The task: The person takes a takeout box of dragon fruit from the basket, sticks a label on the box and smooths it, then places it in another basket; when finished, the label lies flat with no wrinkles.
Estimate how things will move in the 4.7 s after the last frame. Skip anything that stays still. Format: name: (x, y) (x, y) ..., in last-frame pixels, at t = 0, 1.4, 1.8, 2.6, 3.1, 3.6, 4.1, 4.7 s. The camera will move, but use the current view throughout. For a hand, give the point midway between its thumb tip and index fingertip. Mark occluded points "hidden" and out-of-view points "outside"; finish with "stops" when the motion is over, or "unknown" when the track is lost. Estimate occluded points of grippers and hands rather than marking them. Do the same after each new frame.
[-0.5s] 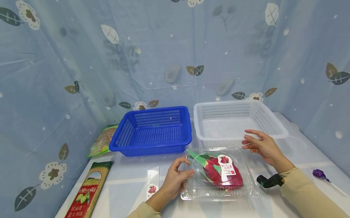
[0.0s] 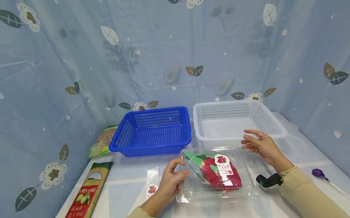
clear plastic box of dragon fruit: (217, 174) (211, 119) (221, 110) (234, 113) (235, 116) (234, 119) stops
left hand: (185, 170) (182, 115) (195, 104) (214, 106) (217, 108) (216, 110) (216, 112) (215, 115)

